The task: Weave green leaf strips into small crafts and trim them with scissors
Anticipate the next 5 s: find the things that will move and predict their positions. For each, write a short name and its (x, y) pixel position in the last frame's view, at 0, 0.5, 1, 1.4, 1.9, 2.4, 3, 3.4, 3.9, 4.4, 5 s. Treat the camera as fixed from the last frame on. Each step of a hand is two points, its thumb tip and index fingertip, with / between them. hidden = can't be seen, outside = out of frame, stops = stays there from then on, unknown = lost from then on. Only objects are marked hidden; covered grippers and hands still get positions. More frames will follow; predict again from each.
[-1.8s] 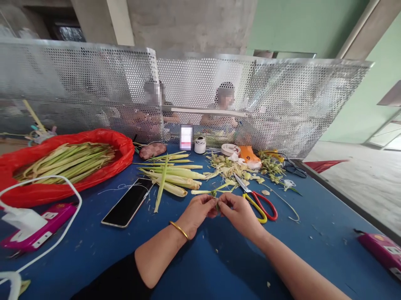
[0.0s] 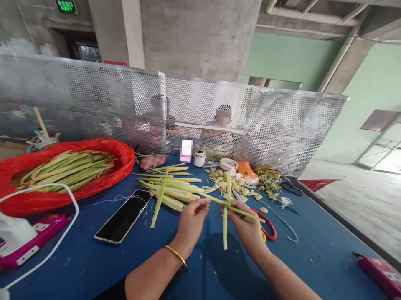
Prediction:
woven green leaf strip craft: (227, 205) (221, 218) (221, 217) (219, 224) (220, 229) (214, 223) (214, 218) (210, 213) (216, 220) (209, 213) (217, 216)
left hand: (209, 206)/(210, 202) (223, 216)/(223, 212) (222, 218)/(226, 212) (225, 218)/(225, 220) (229, 224)/(228, 230) (222, 216)/(220, 230) (219, 218)/(220, 211) (218, 212)/(216, 207) (221, 217)/(222, 215) (215, 212)/(213, 207) (225, 218)/(221, 217)
right hand: (223, 210)/(221, 207) (219, 219)/(218, 217) (223, 217)/(220, 221) (219, 218)/(224, 233) (238, 198)/(232, 195) (219, 228)/(216, 233) (221, 228)/(214, 225) (212, 237)/(202, 235) (221, 214)/(223, 223) (222, 220)/(214, 217) (223, 215)/(225, 222)

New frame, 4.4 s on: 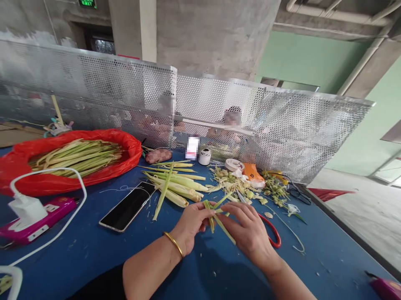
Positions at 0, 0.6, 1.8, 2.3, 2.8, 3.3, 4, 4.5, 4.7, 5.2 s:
woven green leaf strip craft: (212, 212) (220, 215) (219, 215) (221, 216) (220, 214) (222, 219) (230, 240) (231, 242) (231, 244) (217, 211)
left hand: (218, 211)/(216, 206) (229, 218)/(224, 217) (221, 217)/(225, 215) (223, 220)/(227, 218) (222, 219)/(225, 215) (223, 222)/(226, 221) (231, 244)/(228, 253) (245, 247)/(230, 257) (245, 247)/(231, 258) (221, 205)/(221, 212)
right hand: (225, 220)/(217, 216) (226, 215)/(227, 222) (225, 221)/(221, 217) (230, 212)/(227, 215) (226, 212)/(228, 219) (227, 214)/(228, 218) (229, 214)/(232, 224) (224, 217)/(227, 226) (225, 214)/(225, 222) (209, 227)/(208, 234)

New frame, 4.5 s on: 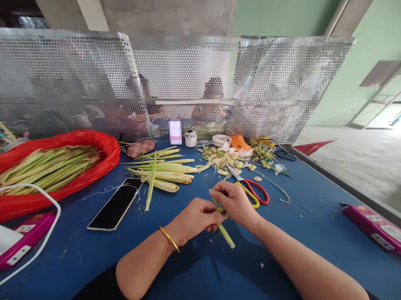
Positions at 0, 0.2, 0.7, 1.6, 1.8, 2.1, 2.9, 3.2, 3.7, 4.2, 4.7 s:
woven green leaf strip craft: (219, 213) (220, 215) (203, 189) (202, 192) (200, 192) (204, 193) (209, 205) (215, 209) (216, 212) (218, 213) (212, 193)
left hand: (231, 215)/(220, 226) (231, 215)/(221, 227) (204, 183)/(207, 189) (198, 179)/(206, 183) (197, 177)/(205, 181) (205, 182)/(209, 189) (217, 193)/(220, 205) (222, 205)/(222, 213) (222, 206)/(222, 217) (227, 214)/(224, 231) (212, 187)/(220, 189)
right hand: (211, 193)/(215, 200) (212, 190)/(214, 197) (198, 206)/(199, 212) (194, 222)/(196, 237) (194, 223)/(197, 238) (209, 193)/(214, 201) (210, 188)/(214, 195) (213, 187)/(220, 195) (213, 189)/(211, 186) (214, 195)/(218, 203) (229, 173)/(226, 173)

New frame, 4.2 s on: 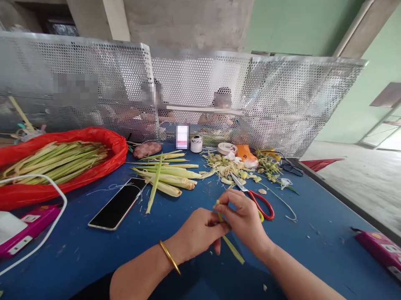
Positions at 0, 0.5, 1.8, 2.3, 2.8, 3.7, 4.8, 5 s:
woven green leaf strip craft: (222, 223) (216, 201) (208, 192) (212, 198) (212, 202) (218, 216) (211, 201) (211, 200)
left hand: (231, 225)/(227, 243) (218, 195)/(225, 198) (208, 189)/(209, 189) (213, 199)/(215, 199) (214, 199)/(216, 198) (224, 220)/(217, 230) (213, 199)/(215, 198) (211, 198)/(213, 197)
right hand: (218, 203)/(222, 212) (236, 182)/(232, 181) (219, 203)/(222, 208) (214, 207)/(220, 223) (216, 196)/(220, 206) (219, 201)/(222, 210) (215, 206)/(223, 222) (213, 208)/(224, 223)

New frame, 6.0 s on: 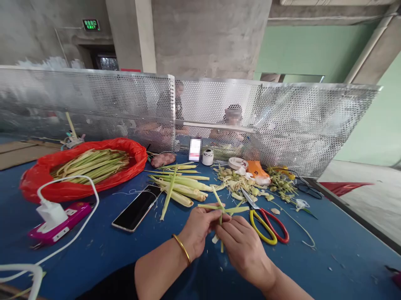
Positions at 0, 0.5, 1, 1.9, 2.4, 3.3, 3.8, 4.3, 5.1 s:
woven green leaf strip craft: (222, 210) (222, 209) (221, 212) (227, 230) (232, 236) (229, 222) (229, 231) (222, 212) (221, 216)
left hand: (228, 211)/(225, 207) (225, 207)/(225, 204) (228, 210)/(224, 208) (235, 231)/(232, 235) (237, 236)/(228, 250) (234, 214)/(235, 222) (239, 225)/(239, 236) (222, 203)/(230, 214) (222, 211)/(221, 214)
right hand: (223, 234)/(216, 239) (222, 236)/(211, 223) (226, 218)/(227, 230) (230, 212)/(229, 215) (233, 214)/(240, 228) (234, 207)/(239, 220) (232, 210)/(239, 224) (225, 218)/(224, 228) (225, 221)/(225, 225)

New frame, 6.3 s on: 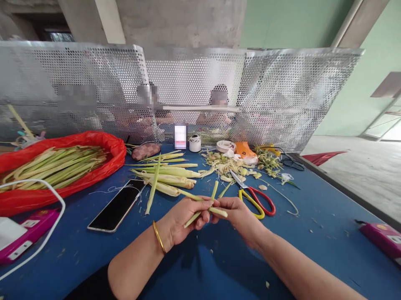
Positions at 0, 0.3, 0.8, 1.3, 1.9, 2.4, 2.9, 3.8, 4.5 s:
woven green leaf strip craft: (210, 207) (209, 207) (210, 199) (211, 203) (218, 233) (210, 204) (209, 202) (213, 207) (205, 199)
left hand: (214, 203)/(215, 205) (216, 205)/(217, 209) (208, 192)/(216, 194) (215, 204)/(217, 204) (227, 225)/(226, 236) (213, 201)/(218, 207) (215, 200)/(217, 198) (216, 203)/(219, 200) (210, 198)/(210, 193)
right hand: (208, 207)/(207, 217) (206, 209)/(210, 223) (211, 201)/(211, 207) (213, 205)/(216, 219) (218, 197)/(220, 203) (217, 210)/(211, 215) (213, 219)/(205, 215) (217, 201)/(221, 209) (218, 205)/(207, 201)

